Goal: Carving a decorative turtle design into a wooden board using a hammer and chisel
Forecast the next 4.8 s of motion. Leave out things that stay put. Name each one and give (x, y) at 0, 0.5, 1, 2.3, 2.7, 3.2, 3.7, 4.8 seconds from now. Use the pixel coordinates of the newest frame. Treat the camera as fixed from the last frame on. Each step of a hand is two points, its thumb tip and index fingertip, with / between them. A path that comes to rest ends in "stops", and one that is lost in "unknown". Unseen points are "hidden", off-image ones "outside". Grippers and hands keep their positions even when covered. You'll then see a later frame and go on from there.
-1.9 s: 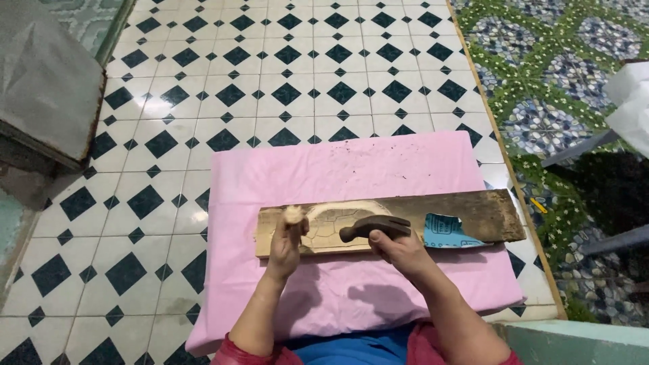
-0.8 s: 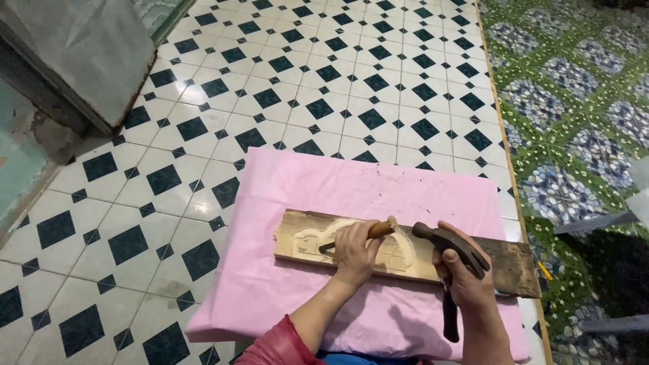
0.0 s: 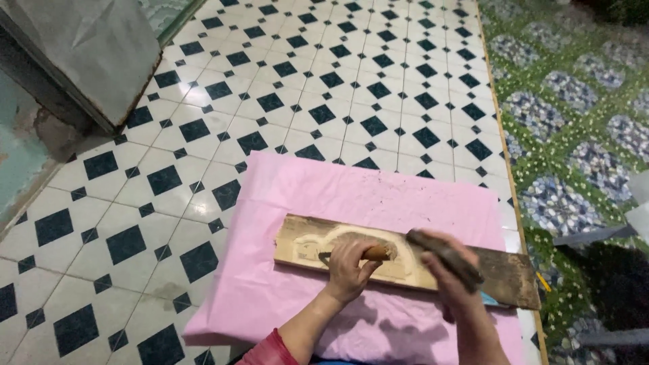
claw hammer with black handle: (445, 270) (451, 274) (445, 278) (428, 269) (422, 268) (439, 264) (416, 275) (423, 274)
right hand: (422, 256)/(423, 235) (428, 262)/(430, 241) (419, 267)/(422, 245) (396, 266)/(397, 241) (390, 266)/(390, 244) (404, 257)/(409, 239) (384, 274)/(383, 251) (393, 271)/(395, 250)

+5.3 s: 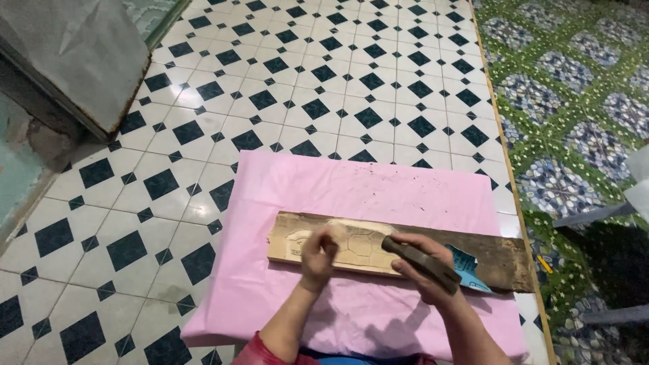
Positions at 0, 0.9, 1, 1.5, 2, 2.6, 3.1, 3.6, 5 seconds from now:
claw hammer with black handle: (422, 263) (415, 257) (412, 253) (374, 243) (410, 280) (414, 289) (415, 289) (417, 270) (364, 243)
wooden-handled chisel: (329, 241) (305, 238) (310, 240) (309, 247) (281, 239) (305, 247) (303, 247) (301, 249) hidden
left hand: (334, 243)/(336, 233) (314, 247)/(309, 241) (319, 248)/(312, 240) (321, 252)/(315, 248) (284, 241)/(283, 234) (292, 252)/(316, 242) (292, 254)/(305, 257) (284, 256)/(312, 248) (311, 263)/(308, 252)
right hand: (393, 262)/(395, 238) (384, 256)/(382, 230) (378, 256)/(377, 228) (325, 245)/(323, 217) (372, 279)/(372, 260) (391, 290)/(389, 274) (390, 292)/(388, 275) (388, 272)/(386, 251) (316, 254)/(304, 234)

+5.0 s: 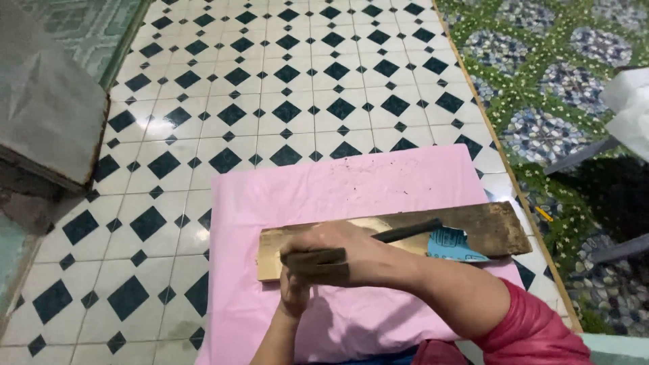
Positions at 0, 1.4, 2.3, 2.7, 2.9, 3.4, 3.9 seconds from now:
claw hammer with black handle: (345, 253) (342, 256) (346, 256) (347, 258) (345, 262) (338, 256) (361, 254)
right hand: (297, 277)/(281, 258) (293, 288)/(275, 265) (296, 289)/(278, 259) (297, 295)/(280, 263) (292, 293)/(274, 266) (291, 286)/(276, 268) (318, 284)/(298, 251)

